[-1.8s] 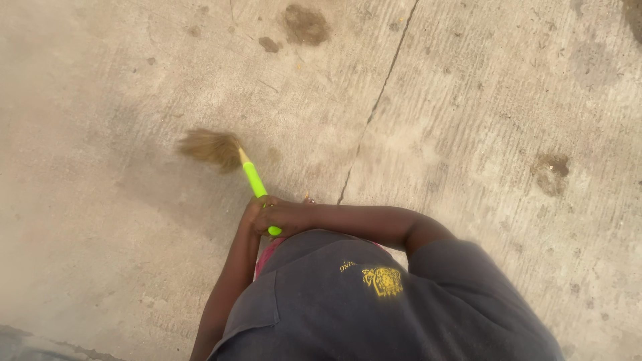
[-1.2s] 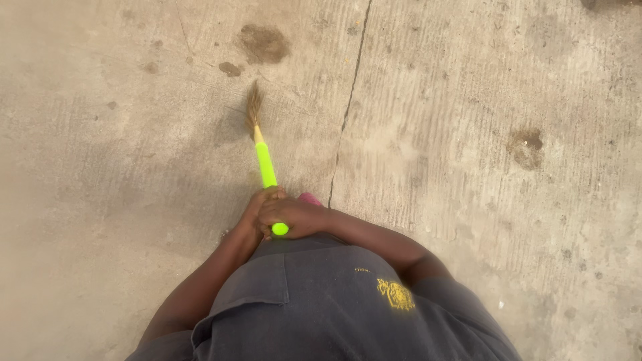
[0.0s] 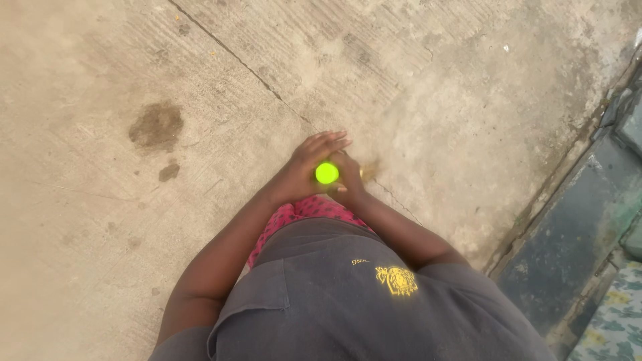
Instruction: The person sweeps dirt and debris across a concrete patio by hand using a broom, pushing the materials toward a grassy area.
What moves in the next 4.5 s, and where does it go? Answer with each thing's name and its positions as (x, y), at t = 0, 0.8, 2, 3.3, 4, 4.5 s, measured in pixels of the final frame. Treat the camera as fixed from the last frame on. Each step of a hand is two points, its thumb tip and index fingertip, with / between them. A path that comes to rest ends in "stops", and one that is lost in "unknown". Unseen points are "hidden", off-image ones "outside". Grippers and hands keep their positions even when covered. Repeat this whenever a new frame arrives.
grass broom with neon green handle: (329, 173) (219, 36) outside outside outside outside
left hand: (346, 190)/(350, 140) (275, 122)/(274, 118) (79, 61)/(71, 54) outside outside outside
right hand: (319, 170)/(319, 158) (231, 89)/(232, 79) (87, 37)/(99, 30) (269, 28)/(276, 16) outside outside

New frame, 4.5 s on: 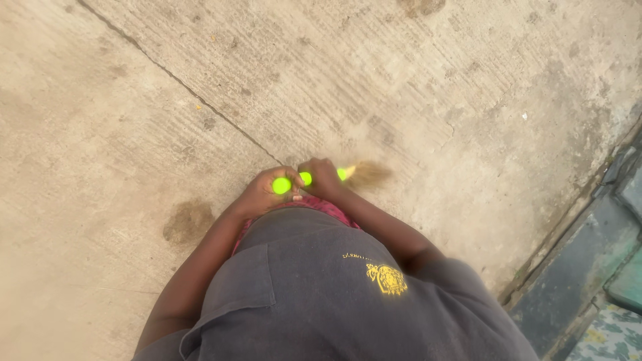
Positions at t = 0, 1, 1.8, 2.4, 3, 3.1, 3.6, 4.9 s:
grass broom with neon green handle: (340, 174) (419, 165) (367, 69) (331, 38) (417, 26) (423, 24) outside outside
left hand: (302, 198)/(302, 186) (429, 173)/(428, 165) (377, 118)/(373, 108) (360, 87)/(362, 81) (458, 28)/(455, 18) (462, 18)/(457, 12) (448, 2)/(453, 2) outside
right hand: (297, 184)/(298, 173) (394, 174)/(395, 164) (347, 98)/(344, 93) (333, 66)/(331, 65) (411, 47)/(411, 38) (411, 50)/(415, 42) outside outside

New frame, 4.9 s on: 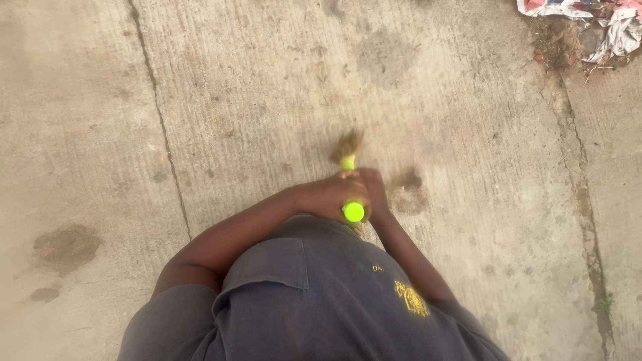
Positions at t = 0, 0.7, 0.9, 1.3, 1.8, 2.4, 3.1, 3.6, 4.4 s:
grass broom with neon green handle: (348, 166) (378, 108) (402, 111) (399, 161) (376, 65) (344, 88) (386, 85) outside (361, 106)
left hand: (354, 232)/(362, 219) (408, 182)/(412, 178) (430, 192)/(433, 186) (418, 174)/(421, 166) (394, 140)/(399, 133) (364, 126)/(360, 118) (413, 85)/(407, 78) (426, 68)/(422, 55) (414, 126)/(405, 126)
right hand: (343, 185)/(346, 181) (381, 140)/(376, 136) (395, 143)/(396, 143) (391, 166)/(388, 160) (370, 102)/(370, 99) (335, 116)/(334, 112) (381, 97)/(376, 89) (371, 39)/(366, 37) (358, 147)/(356, 145)

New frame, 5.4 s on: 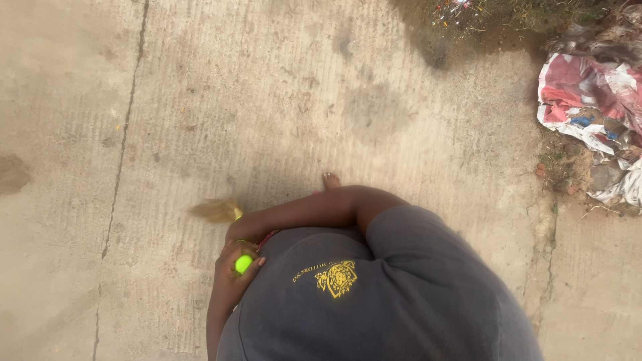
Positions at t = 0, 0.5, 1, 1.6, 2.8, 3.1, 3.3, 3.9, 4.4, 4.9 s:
grass broom with neon green handle: (239, 217) (324, 116) (279, 171) (301, 125) (237, 184) (258, 216) (283, 155) (227, 187) (278, 138) (141, 229)
left hand: (262, 259)/(253, 258) (303, 209)/(301, 208) (302, 215)/(283, 198) (310, 217)/(284, 190) (279, 236)/(281, 232) (289, 238)/(288, 241) (296, 212)/(295, 206) (286, 235)/(277, 224) (258, 213)/(264, 200) (199, 263)/(200, 251)
right hand: (243, 256)/(239, 255) (290, 177)/(289, 173) (277, 219)/(272, 221) (288, 190)/(285, 189) (270, 230)/(250, 229) (290, 210)/(264, 208) (289, 213)/(272, 210) (264, 251)/(263, 243) (268, 213)/(264, 207) (184, 287)/(186, 276)

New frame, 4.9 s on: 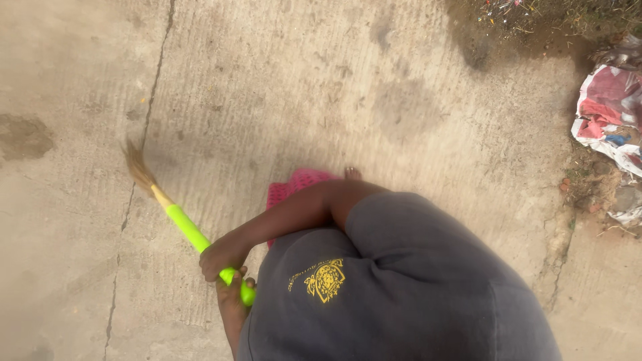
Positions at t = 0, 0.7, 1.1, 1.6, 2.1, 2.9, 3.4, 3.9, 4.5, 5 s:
grass broom with neon green handle: (185, 224) (238, 170) (162, 239) (227, 124) (141, 190) (119, 138) (168, 133) (45, 172) (96, 153) outside
left hand: (245, 265)/(242, 251) (224, 269)/(228, 248) (217, 262)/(217, 250) (203, 211)/(212, 197) (199, 215)/(194, 213) (189, 192)/(179, 189) (193, 177)/(194, 172) (102, 238)/(103, 228) (99, 230)/(108, 215) (70, 265)/(67, 259)
right hand: (220, 281)/(223, 271) (231, 255)/(230, 249) (210, 285)/(209, 278) (217, 208)/(216, 206) (191, 233)/(191, 226) (179, 201)/(176, 196) (191, 185)/(179, 188) (106, 240)/(106, 237) (125, 224)/(126, 219) (68, 274)/(67, 270)

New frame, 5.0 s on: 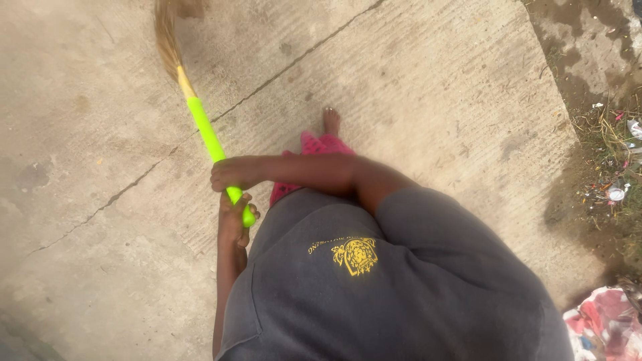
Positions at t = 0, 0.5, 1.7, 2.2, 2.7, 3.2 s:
grass broom with neon green handle: (203, 122) (311, 88) (344, 15) (203, 21) outside (129, 4)
left hand: (248, 196)/(239, 182) (282, 155)/(285, 144) (292, 92)/(291, 80) (234, 97)/(221, 82) (162, 65)/(167, 50) (147, 73)/(141, 60)
right hand: (225, 191)/(226, 187) (283, 152)/(281, 150) (294, 91)/(290, 84) (214, 95)/(213, 94) (181, 61)/(179, 57) (141, 77)/(141, 76)

